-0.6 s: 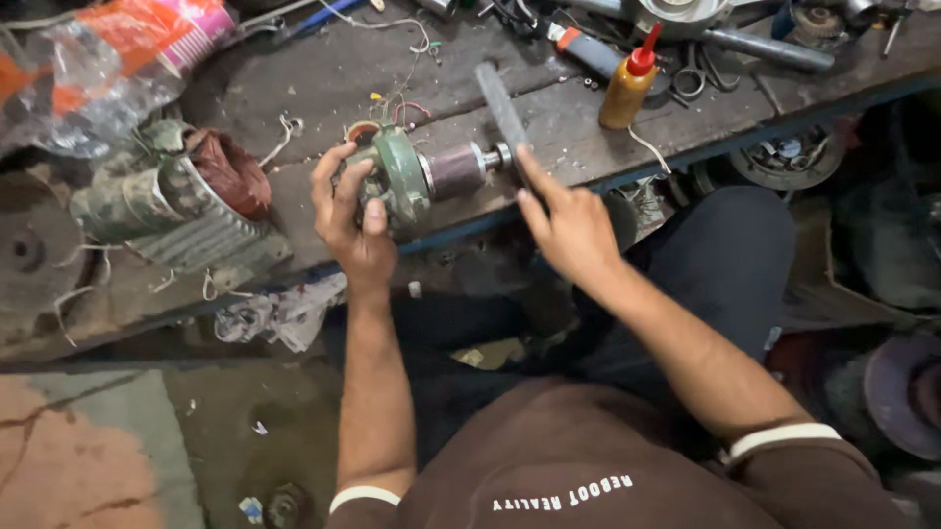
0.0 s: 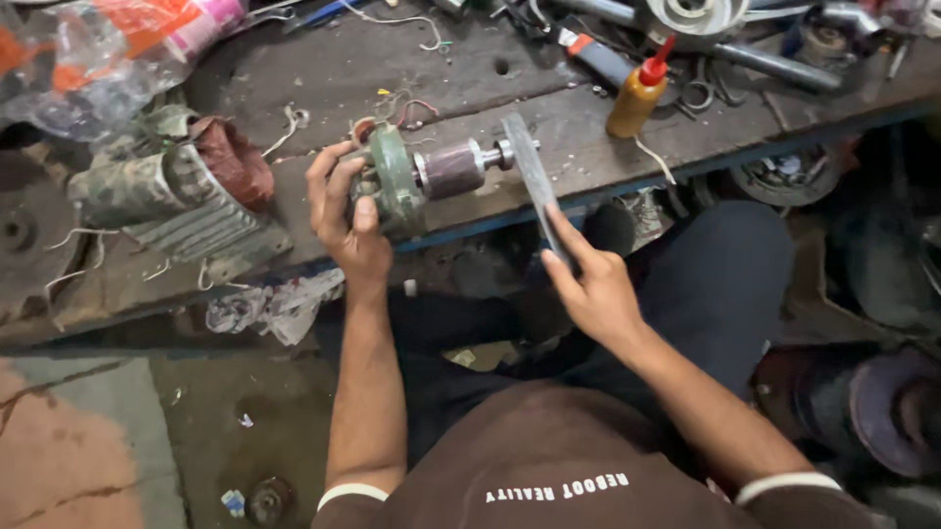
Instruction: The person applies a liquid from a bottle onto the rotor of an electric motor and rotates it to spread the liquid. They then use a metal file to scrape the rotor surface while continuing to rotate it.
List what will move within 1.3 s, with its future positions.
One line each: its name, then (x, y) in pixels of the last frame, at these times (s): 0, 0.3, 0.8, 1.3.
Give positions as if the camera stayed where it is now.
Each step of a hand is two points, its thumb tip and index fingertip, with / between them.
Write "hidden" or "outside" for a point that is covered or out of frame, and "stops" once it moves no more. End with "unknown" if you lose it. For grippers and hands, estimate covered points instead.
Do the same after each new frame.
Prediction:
flat metal file: (535, 179) (534, 162) (542, 175) (533, 146)
right hand: (549, 256)/(556, 203) (544, 240)/(552, 182) (557, 252)/(561, 197) (542, 231)/(550, 177)

